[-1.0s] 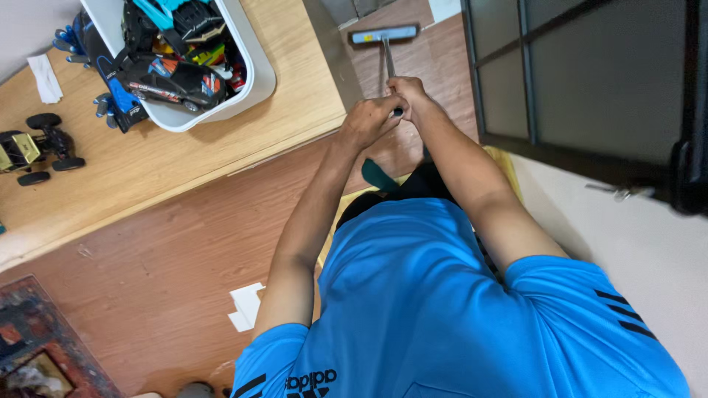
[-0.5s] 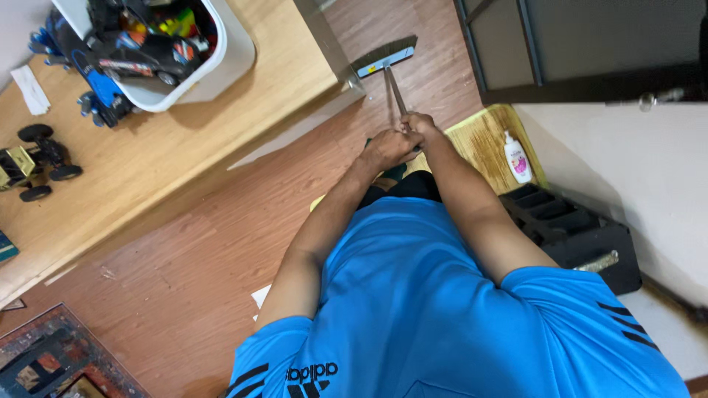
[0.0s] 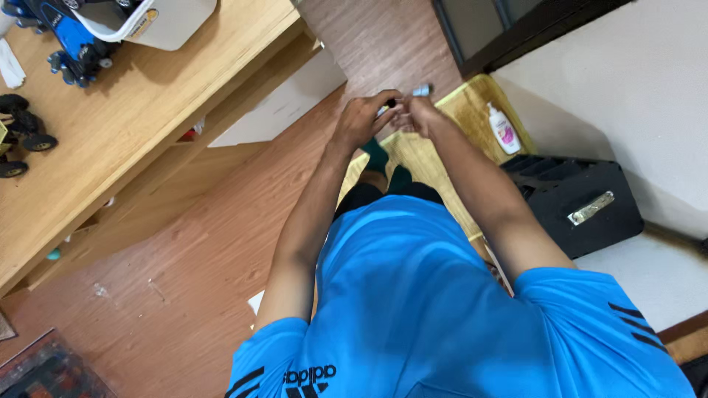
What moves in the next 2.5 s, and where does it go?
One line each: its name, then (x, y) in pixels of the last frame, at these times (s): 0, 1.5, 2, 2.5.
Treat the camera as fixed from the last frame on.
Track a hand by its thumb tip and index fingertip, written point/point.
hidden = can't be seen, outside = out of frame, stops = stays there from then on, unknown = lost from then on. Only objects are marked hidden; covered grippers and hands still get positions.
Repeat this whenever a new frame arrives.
broom with light blue head: (403, 102) (395, 161) (397, 161) (379, 157)
black framed glass door: (509, 24) outside outside outside
left hand: (397, 111)/(400, 94) (419, 142)/(418, 126) (411, 137)/(409, 125) (379, 141)/(377, 129)
right hand: (399, 93)/(390, 100) outside outside outside

